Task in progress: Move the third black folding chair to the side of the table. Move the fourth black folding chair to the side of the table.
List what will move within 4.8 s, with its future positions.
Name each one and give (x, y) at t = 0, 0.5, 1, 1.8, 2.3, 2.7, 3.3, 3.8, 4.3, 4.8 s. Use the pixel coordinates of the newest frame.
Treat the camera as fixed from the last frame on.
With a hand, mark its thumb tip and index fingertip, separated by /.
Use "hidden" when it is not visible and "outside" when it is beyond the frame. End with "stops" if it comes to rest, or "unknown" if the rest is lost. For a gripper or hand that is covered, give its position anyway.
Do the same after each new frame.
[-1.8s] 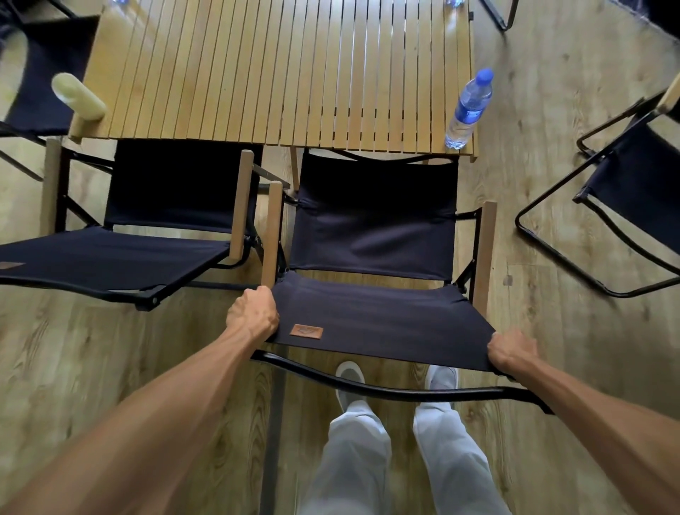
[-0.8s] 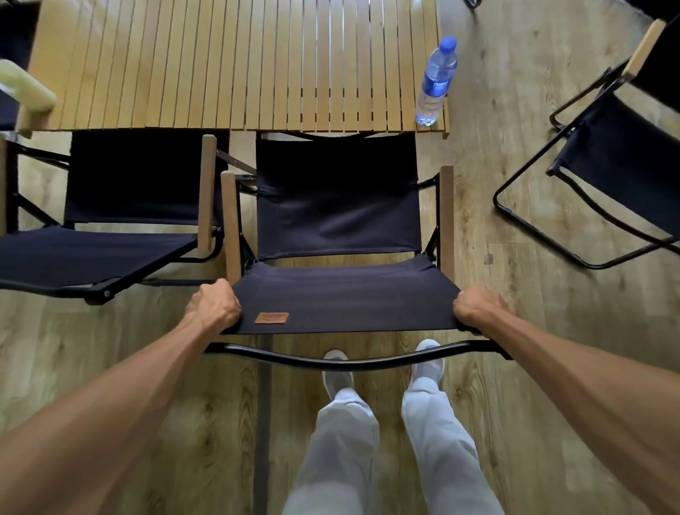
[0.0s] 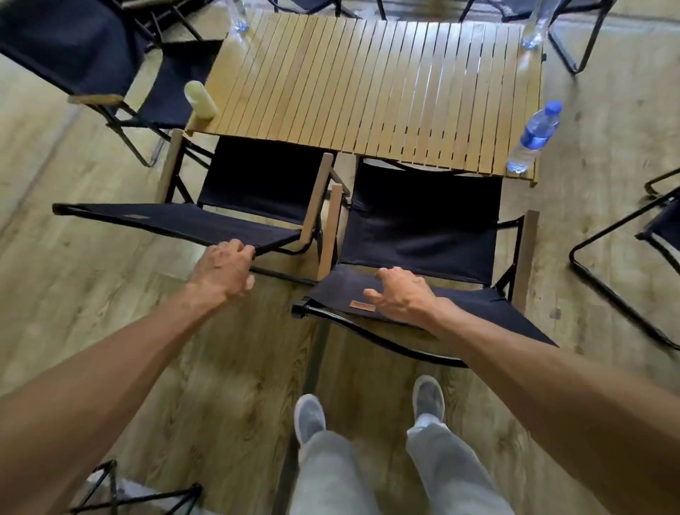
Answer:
black folding chair: (246, 202) (246, 204) (253, 204) (253, 230) (259, 228) (259, 225) (246, 215) (246, 215) hidden hidden
left hand: (254, 273)/(251, 252) (148, 259)/(158, 245) (140, 237)/(153, 223) (125, 276)/(138, 276) (129, 264)/(142, 259) (155, 281)/(152, 267) (404, 330)/(400, 308) outside outside outside
right hand: (365, 289)/(378, 280) (231, 280)/(245, 244) (250, 257)/(250, 248) (239, 310)/(238, 303) (242, 298)/(241, 290) (229, 305)/(237, 289) (429, 347)/(457, 333) outside outside outside

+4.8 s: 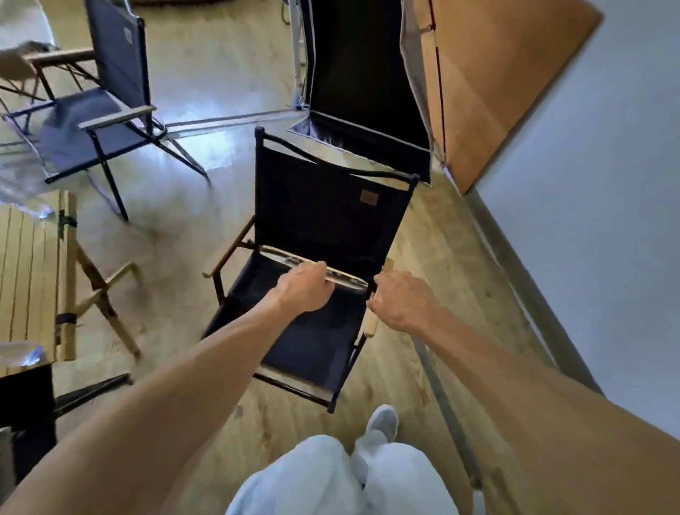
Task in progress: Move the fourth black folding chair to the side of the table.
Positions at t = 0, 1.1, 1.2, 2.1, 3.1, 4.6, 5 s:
black folding chair: (313, 271) (300, 283) (303, 284) (304, 294) (238, 245) (181, 250) (172, 247)
left hand: (332, 281)/(322, 277) (358, 152)/(340, 167) (365, 153)/(346, 172) (362, 182)/(352, 187) (301, 201)/(297, 198) (224, 203)/(214, 211) (180, 89)/(168, 106)
right hand: (367, 296)/(379, 291) (345, 119)/(330, 127) (344, 127)/(328, 139) (293, 149)/(296, 151) (281, 139)/(285, 143) (214, 163)/(203, 161) (170, 88)/(144, 87)

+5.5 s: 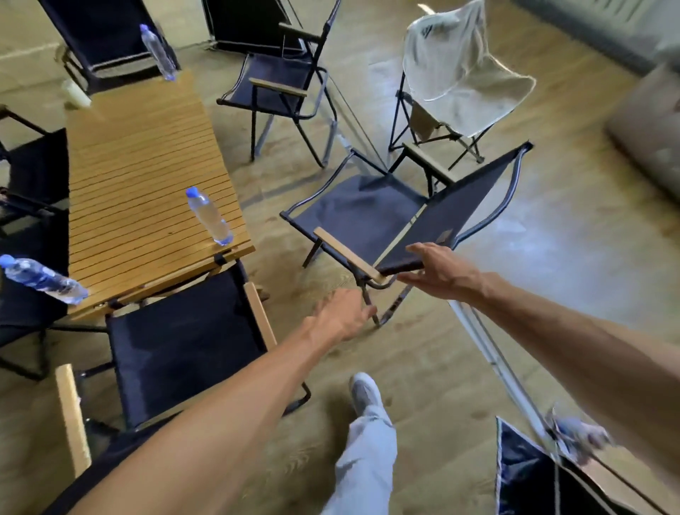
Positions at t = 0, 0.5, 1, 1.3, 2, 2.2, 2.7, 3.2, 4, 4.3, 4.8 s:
black folding chair: (393, 223) (393, 223) (397, 223) (397, 226) (369, 194) (354, 188) (327, 170) (328, 166) (314, 164) (309, 161) (307, 156)
left hand: (374, 306)/(359, 304) (477, 196)/(456, 199) (437, 216)/(421, 226) (421, 251)/(410, 262) (413, 216)/(408, 228) (405, 199)/(402, 211) (382, 142)/(382, 161) (400, 123)/(377, 123) (371, 111)/(353, 112) (366, 109)/(348, 110) (370, 97)/(350, 105)
right hand: (398, 275)/(409, 256) (473, 169)/(476, 159) (491, 168)/(493, 165) (487, 170)/(490, 172) (435, 103)/(435, 103) (406, 93)/(405, 92) (350, 80)/(351, 77) (375, 80)/(358, 90) (343, 72)/(334, 80) (335, 66)/(329, 75) (344, 65)/(328, 68)

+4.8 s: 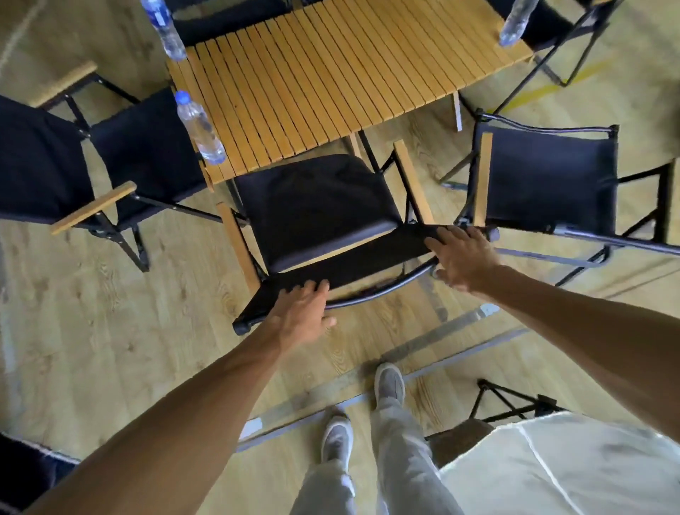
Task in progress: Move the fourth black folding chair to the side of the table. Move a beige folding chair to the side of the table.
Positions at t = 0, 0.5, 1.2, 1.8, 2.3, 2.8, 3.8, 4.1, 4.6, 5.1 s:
black folding chair: (329, 234) (347, 222) stops
beige folding chair: (552, 473) (552, 473) outside outside outside outside hidden hidden hidden hidden
black folding chair: (558, 191) (558, 191) (558, 191) (558, 191) (558, 191) (558, 191) (549, 207) (556, 207) (542, 207) (487, 182)
left hand: (334, 315)/(323, 278) (435, 411)/(442, 373) (675, 500)/outside outside outside outside (593, 244)/(579, 229) (575, 235)/(574, 233) (560, 250)/(564, 244) (534, 236)/(533, 227)
right hand: (436, 268)/(429, 238) (549, 488)/(558, 439) outside outside outside outside outside outside outside (676, 189)/(676, 188)

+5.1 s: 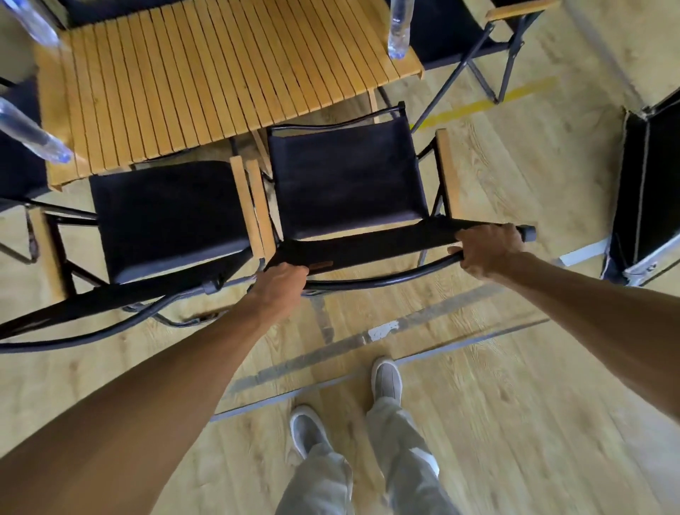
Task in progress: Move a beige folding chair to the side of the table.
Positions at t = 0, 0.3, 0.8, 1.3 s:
black folding chair: (353, 207) (351, 193) stops
left hand: (288, 286)/(302, 275) (298, 263)/(308, 257) (310, 266)/(320, 255) (310, 257)/(321, 244)
right hand: (456, 248)/(459, 247) (469, 219)/(465, 222) (471, 208)/(474, 213) (480, 197)/(477, 198)

